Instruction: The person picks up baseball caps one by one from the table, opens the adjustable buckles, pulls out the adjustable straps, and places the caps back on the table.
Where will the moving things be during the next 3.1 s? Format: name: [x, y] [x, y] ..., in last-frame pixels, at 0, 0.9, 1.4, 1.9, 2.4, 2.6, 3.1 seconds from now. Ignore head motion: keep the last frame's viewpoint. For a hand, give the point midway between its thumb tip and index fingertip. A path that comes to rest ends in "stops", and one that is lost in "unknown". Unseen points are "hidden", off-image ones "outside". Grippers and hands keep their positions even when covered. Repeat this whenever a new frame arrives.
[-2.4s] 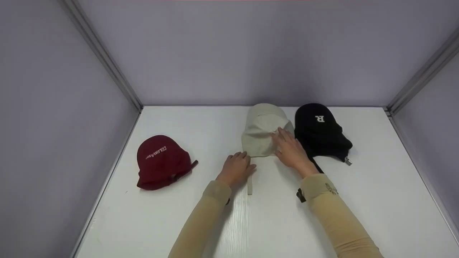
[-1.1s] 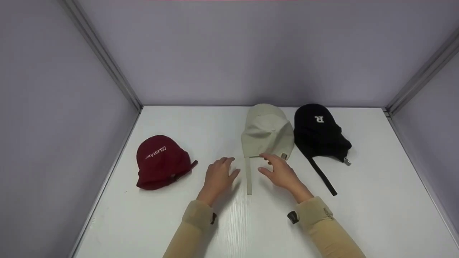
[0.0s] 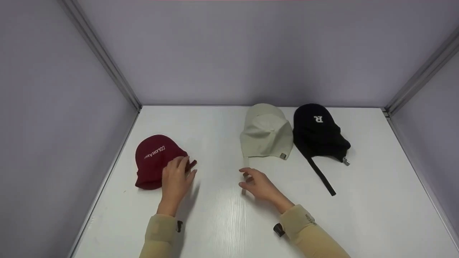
dark red baseball cap with white lettering: [161, 162] [164, 162] [179, 167] [193, 171] [210, 174] [215, 175] [218, 167]
left hand: [191, 164] [174, 170] [190, 169] [203, 171] [214, 174] [214, 170] [220, 185]
right hand: [239, 177] [227, 179] [223, 179] [219, 174] [223, 172] [227, 165] [232, 154]

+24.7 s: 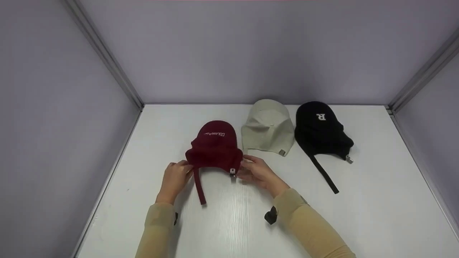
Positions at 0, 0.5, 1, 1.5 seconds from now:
left hand: [192, 169] [198, 166] [211, 167] [212, 160]
right hand: [240, 159] [235, 169] [230, 169] [229, 162]

